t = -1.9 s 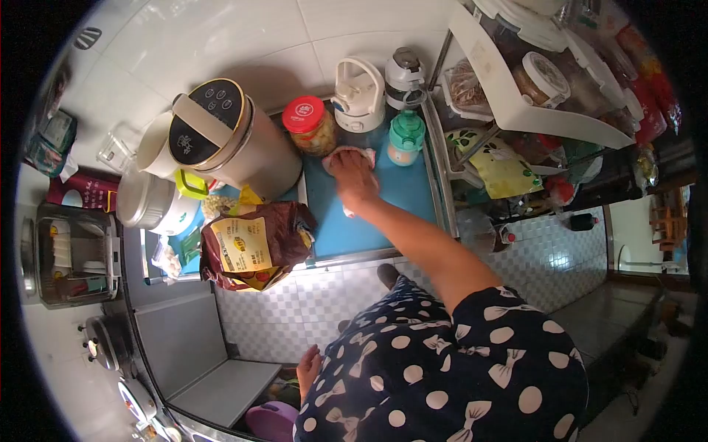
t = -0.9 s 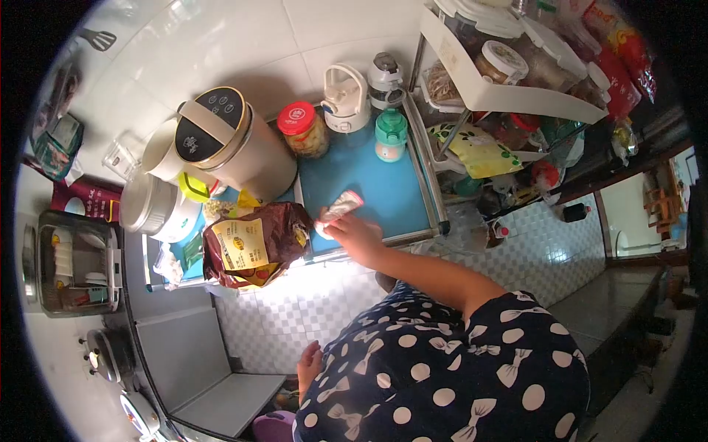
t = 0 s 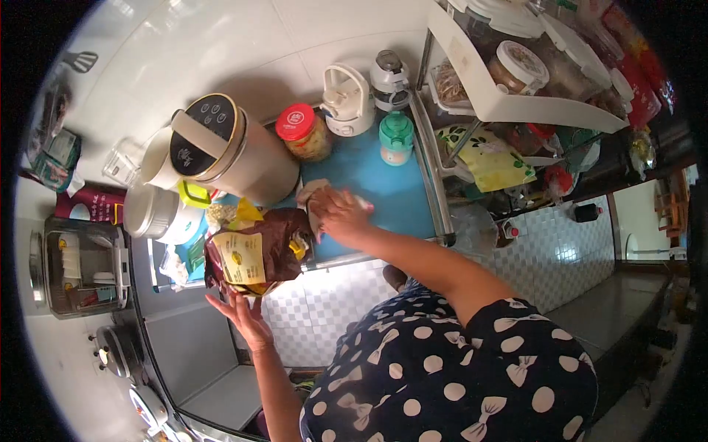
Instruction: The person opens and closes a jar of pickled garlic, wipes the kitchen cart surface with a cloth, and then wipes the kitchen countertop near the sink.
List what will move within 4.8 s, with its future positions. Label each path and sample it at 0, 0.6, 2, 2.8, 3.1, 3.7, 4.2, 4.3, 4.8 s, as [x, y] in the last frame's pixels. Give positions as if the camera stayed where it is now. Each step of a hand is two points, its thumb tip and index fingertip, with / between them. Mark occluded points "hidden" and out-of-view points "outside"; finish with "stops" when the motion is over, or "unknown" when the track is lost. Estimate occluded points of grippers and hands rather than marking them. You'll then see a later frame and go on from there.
pink and white cloth: [323, 199] [332, 213] [405, 180] [338, 240] [288, 200] [257, 244] [285, 242] [286, 254] [291, 205]
large brown and yellow food bag: [257, 251] [258, 250] [323, 194] [363, 170] stops
left hand: [238, 295]/[211, 292] [237, 293]/[231, 277] [285, 231]/[291, 219] [308, 236]/[290, 211] [267, 311]/[265, 300] [259, 315]/[261, 307] [257, 324]/[258, 315] [254, 319]/[255, 310] [233, 270]/[234, 261]
right hand: [323, 221]/[315, 206] [334, 234]/[326, 221] [401, 196]/[404, 180] [348, 269]/[332, 255] [293, 220]/[290, 195] [272, 267]/[259, 256] [301, 267]/[290, 258] [301, 273]/[288, 264] [297, 221]/[291, 207]

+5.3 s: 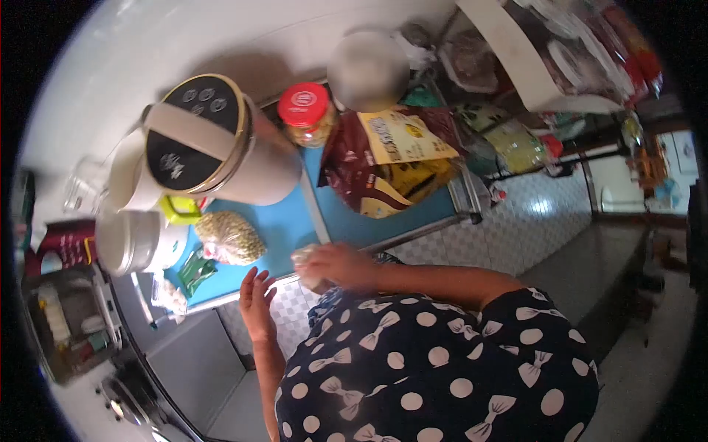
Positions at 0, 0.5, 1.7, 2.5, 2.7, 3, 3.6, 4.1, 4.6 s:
pink and white cloth: [312, 266] [405, 224] [246, 226] [224, 233] [213, 232] [210, 232] [273, 239] [276, 278] [213, 307]
clear bag of soybeans: [230, 238] [230, 238] [228, 285] [221, 350] [220, 347] [222, 328] [239, 254] [248, 226] [248, 226]
left hand: [258, 281]/[255, 270] [240, 289]/[241, 277] [204, 302]/[193, 289] [209, 371]/[195, 364] [206, 368]/[194, 361] [205, 351]/[191, 341] [214, 265]/[202, 258] [210, 290]/[174, 275] [181, 314]/[161, 300]
right hand: [329, 283]/[302, 270] [414, 241]/[410, 223] [249, 240]/[237, 222] [212, 252]/[202, 238] [197, 252]/[192, 244] [206, 254]/[193, 246] [289, 258]/[271, 246] [297, 288]/[281, 282] [225, 308]/[213, 300]

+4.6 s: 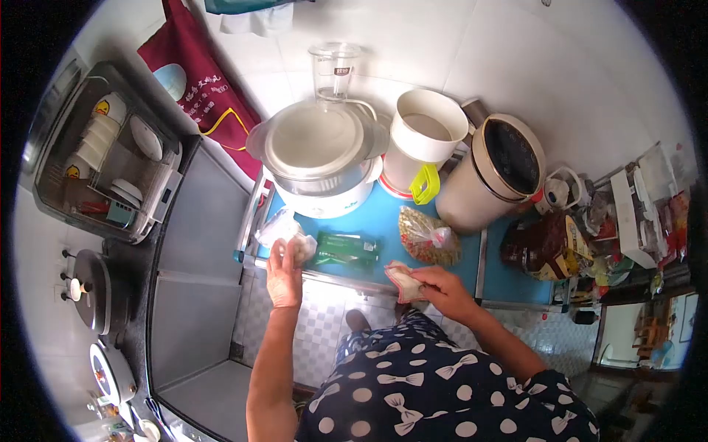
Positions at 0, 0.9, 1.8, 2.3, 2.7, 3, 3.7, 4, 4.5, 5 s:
pink and white cloth: [404, 283] [368, 255] [371, 200] [310, 232] [285, 217] [283, 237] [371, 271] [333, 243] [354, 227] [333, 250]
green packet: [347, 249] [347, 246] [299, 278] [261, 306] [256, 305] [260, 301] [269, 297] [262, 299] [268, 293] [261, 297]
small clear plastic bag with dark contents: [284, 234] [341, 279] [314, 300] [274, 323] [271, 320] [277, 316] [284, 311] [280, 313] [284, 309] [280, 313]
left hand: [296, 269]/[293, 239] [339, 275]/[342, 271] [296, 295]/[297, 289] [259, 322]/[258, 315] [253, 321]/[253, 312] [259, 318]/[260, 310] [266, 314]/[268, 305] [260, 318]/[261, 310] [265, 310]/[267, 303] [259, 316]/[261, 308]
right hand: [423, 289]/[413, 277] [371, 254]/[366, 237] [359, 229]/[364, 207] [294, 259]/[294, 231] [265, 231]/[263, 208] [279, 263]/[266, 253] [379, 295]/[360, 286] [321, 261]/[309, 249] [358, 241]/[353, 227] [305, 265]/[304, 252]

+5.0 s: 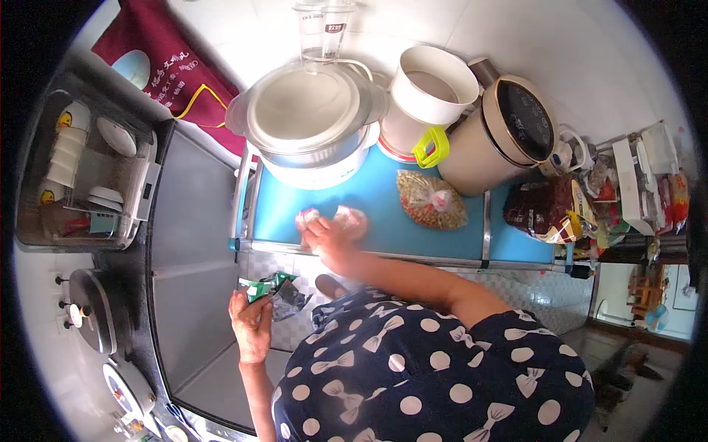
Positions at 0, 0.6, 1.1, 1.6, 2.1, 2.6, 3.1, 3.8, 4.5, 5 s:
pink and white cloth: [335, 223] [360, 196] [386, 194] [386, 176] [413, 211] [407, 194] [376, 209] [471, 300] [589, 316] [594, 348]
green packet: [265, 286] [267, 276] [272, 268] [276, 265] [335, 195] [343, 208] stops
small clear plastic bag with dark contents: [288, 299] [289, 292] [292, 285] [293, 283] [313, 215] [308, 215] [288, 215] [288, 215] hidden hidden
left hand: [268, 308]/[268, 300] [268, 299]/[268, 292] [272, 289]/[273, 281] [274, 287]/[275, 278] [322, 213]/[323, 208] [330, 250]/[343, 229] [311, 260]/[318, 243] [326, 291]/[336, 281] [460, 297]/[466, 294] [493, 305]/[500, 307]
right hand: [307, 244]/[304, 230] [368, 207]/[356, 187] [382, 177]/[381, 161] [366, 191]/[370, 168] [356, 249]/[342, 228] [369, 256]/[358, 234] [378, 256]/[370, 243] [426, 257]/[425, 254] [475, 289]/[469, 286] [499, 316]/[490, 314]

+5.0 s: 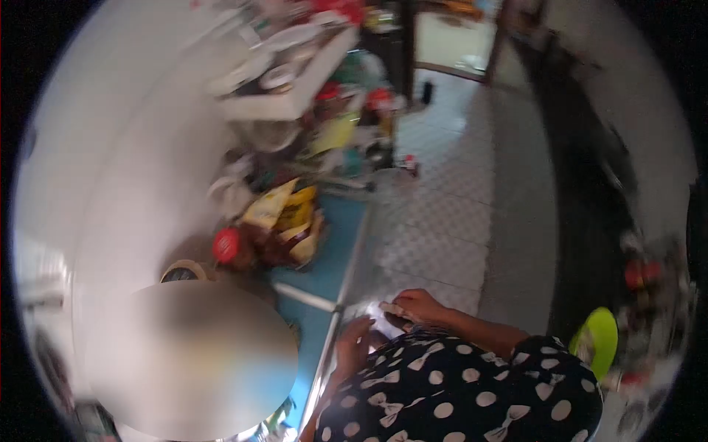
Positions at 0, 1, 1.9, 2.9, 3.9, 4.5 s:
pink and white cloth: [393, 309] [547, 292] [586, 286] [597, 282] [604, 292] [604, 292]
left hand: [366, 330]/[372, 322] [492, 286]/[496, 284] [528, 248]/[530, 251] [578, 245]/[578, 247] [681, 236]/[684, 232] [577, 95]/[582, 95]
right hand: [396, 304]/[395, 308] [550, 281]/[550, 282] [598, 288]/[593, 281] [597, 279]/[601, 281] [586, 224]/[586, 220] [524, 152]/[520, 151]

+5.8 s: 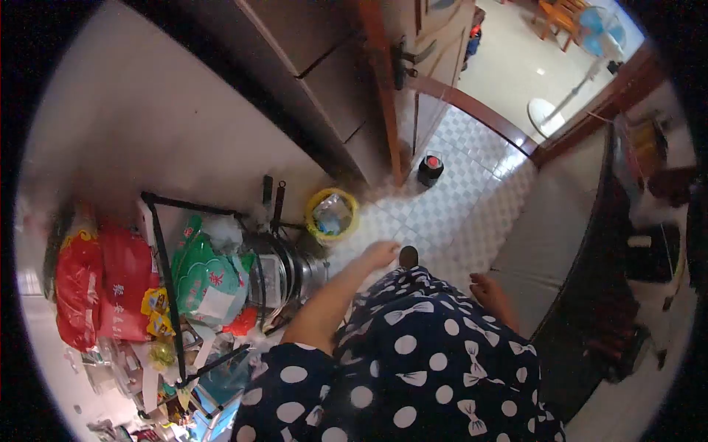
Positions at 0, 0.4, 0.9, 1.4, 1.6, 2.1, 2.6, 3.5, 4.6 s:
left hand: [396, 254]/[398, 247] [461, 179]/[463, 175] [437, 232]/[434, 230] [425, 223]/[422, 219] [399, 265]/[393, 263] [428, 260]/[422, 259] [442, 263]/[435, 263] [430, 280]/[423, 276] [423, 279]/[422, 276]
right hand: [472, 287]/[474, 278] [501, 228]/[497, 222] [535, 174]/[531, 168] [482, 178]/[475, 173] [472, 181]/[461, 177] [464, 159]/[454, 155] [463, 159]/[455, 159] [444, 179]/[434, 180] [427, 44]/[417, 21]

